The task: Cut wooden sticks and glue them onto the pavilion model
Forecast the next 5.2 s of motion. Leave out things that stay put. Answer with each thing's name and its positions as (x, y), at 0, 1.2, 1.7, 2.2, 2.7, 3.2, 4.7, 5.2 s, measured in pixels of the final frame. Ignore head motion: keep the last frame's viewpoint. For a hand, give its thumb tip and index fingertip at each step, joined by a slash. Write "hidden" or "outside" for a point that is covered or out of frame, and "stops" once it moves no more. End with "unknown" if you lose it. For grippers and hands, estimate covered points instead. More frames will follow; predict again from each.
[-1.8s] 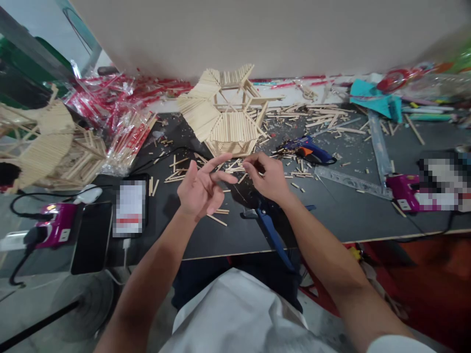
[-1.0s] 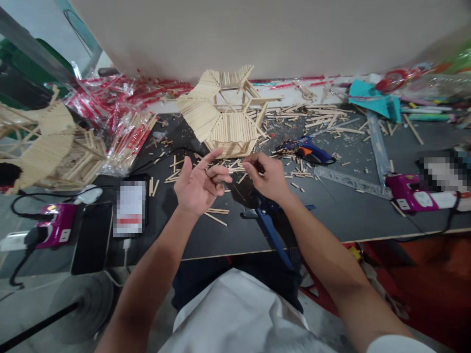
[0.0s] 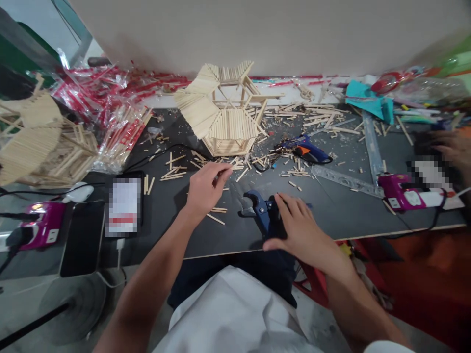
blue pipe cutter: (263, 213) (250, 190) (247, 188) (245, 187) (253, 203) (264, 211) (263, 207) (263, 207)
blue hot glue gun: (304, 147) (304, 147) (304, 147) (304, 147) (304, 147) (304, 147) (309, 139) (332, 93)
left hand: (231, 171)/(233, 169) (235, 178)/(237, 178) (233, 177)/(234, 178) (227, 176)/(229, 177) (222, 177)/(225, 177) (233, 165)/(232, 162) (237, 118)/(248, 101) (233, 119)/(237, 107)
right hand: (262, 230)/(273, 194) (253, 200)/(245, 195) (249, 196)/(250, 211) (243, 198)/(249, 208) (249, 210)/(263, 204) (261, 218)/(283, 200) (302, 149)/(310, 147) (318, 117)/(328, 122)

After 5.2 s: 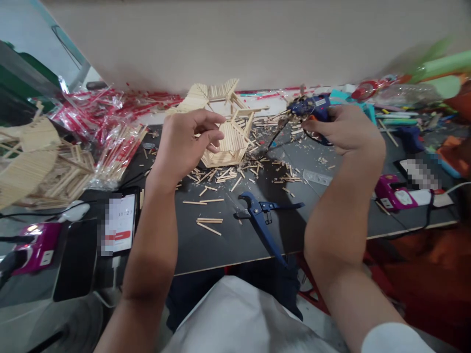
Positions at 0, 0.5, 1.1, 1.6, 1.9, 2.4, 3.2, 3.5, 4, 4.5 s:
blue hot glue gun: (312, 107) (301, 103) (285, 98) (283, 98) (280, 101) (276, 105) (280, 100) (280, 98) (298, 99) (298, 106)
left hand: (221, 135)/(225, 124) (227, 137)/(229, 129) (237, 134)/(232, 122) (232, 127)/(227, 117) (235, 136)/(233, 122) (234, 138)/(234, 130) (241, 137)/(240, 131) (242, 136)/(243, 132) (251, 147)/(256, 142) (253, 148)/(256, 142)

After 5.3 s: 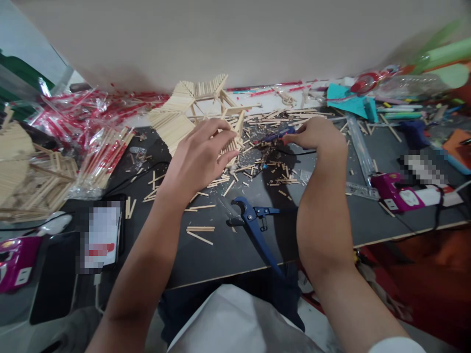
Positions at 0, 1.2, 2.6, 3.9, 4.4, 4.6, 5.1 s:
blue hot glue gun: (283, 134) hidden (285, 145) stops
short wooden stick: hidden hidden hidden hidden (242, 203) (241, 201) (240, 174)
left hand: (235, 152)/(237, 139) (231, 153)/(231, 147) (183, 190)/(186, 193) (195, 201)/(197, 204) (252, 206)/(245, 212) (255, 205)/(248, 207) (245, 176)/(247, 188)
right hand: (285, 138)/(296, 139) (245, 150)/(236, 153) (271, 195)/(265, 196) (282, 225)/(276, 224) (241, 199)/(240, 196) (241, 197)/(241, 195) (252, 156)/(249, 151)

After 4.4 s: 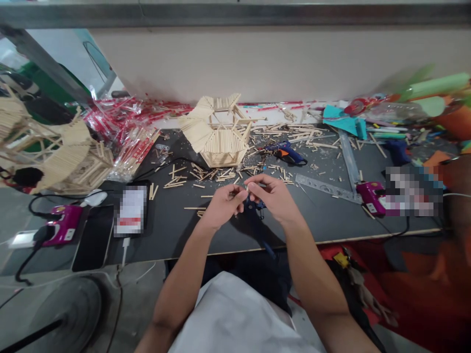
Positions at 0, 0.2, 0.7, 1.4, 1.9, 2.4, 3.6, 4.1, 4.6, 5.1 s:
short wooden stick: (246, 189) (245, 188) (246, 166) (246, 147) (247, 148) (246, 147) (244, 175) (227, 183) stops
left hand: (253, 191)/(247, 198) (255, 189)/(250, 195) (250, 168)/(251, 177) (246, 150)/(252, 156) (246, 151)/(252, 153) (247, 150)/(249, 156) (247, 176)/(242, 187) (230, 184)/(231, 190) (228, 186)/(229, 191) (229, 182)/(227, 189)
right hand: (246, 185)/(244, 185) (245, 183)/(245, 184) (256, 152)/(254, 150) (242, 143)/(245, 142) (241, 146)/(245, 142) (241, 146)/(246, 142) (244, 174)/(244, 173) (229, 181)/(228, 182) (227, 183)/(227, 185) (228, 179)/(227, 179)

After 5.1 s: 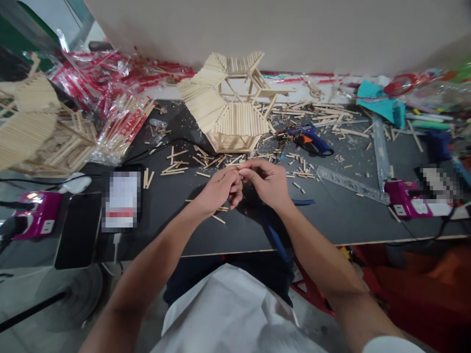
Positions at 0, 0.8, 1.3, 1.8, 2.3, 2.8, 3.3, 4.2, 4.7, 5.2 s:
blue pipe cutter: (268, 214) (268, 214) (268, 214) (270, 211) (266, 191) (257, 188) (252, 187) (245, 185) (246, 183) (248, 188)
left hand: (242, 173)/(240, 182) (240, 170)/(243, 169) (235, 165)/(234, 167) (235, 164)/(235, 166) (238, 162)/(235, 164) (241, 166)/(237, 170) (239, 168)/(237, 172) (232, 167)/(233, 170) stops
right hand: (242, 170)/(240, 169) (246, 172)/(243, 181) (261, 176)/(256, 177) (275, 224)/(284, 198) (272, 204)/(261, 196) (260, 201)/(248, 194) (255, 202)/(246, 192) (250, 195)/(246, 207) (249, 194)/(246, 208) (250, 199)/(248, 207)

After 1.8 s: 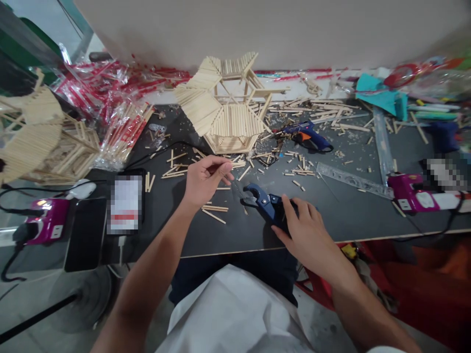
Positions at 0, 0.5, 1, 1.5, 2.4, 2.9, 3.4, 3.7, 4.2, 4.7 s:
blue pipe cutter: (269, 210) (263, 190) (253, 187) (249, 187) (243, 184) (242, 182) (245, 186) (252, 196) (253, 193) (251, 188)
short wooden stick: (233, 167) (233, 165) (237, 166) (237, 168) (230, 167) (231, 166) (231, 166) (230, 168) (242, 182) hidden
left hand: (232, 165)/(232, 166) (234, 163)/(232, 165) (238, 167)/(234, 170) (236, 169)/(234, 173) (230, 167)/(231, 170) (228, 167)/(229, 170) (229, 168)/(229, 169) (230, 171)/(228, 170) (240, 183)/(232, 189) (267, 205)/(256, 203)
right hand: (276, 223)/(283, 196) (269, 203)/(259, 195) (258, 201)/(247, 194) (253, 201)/(244, 192) (248, 194)/(245, 207) (247, 194)/(245, 208) (249, 198)/(248, 207) (251, 204)/(266, 192) (252, 206)/(264, 189) (260, 206)/(250, 195)

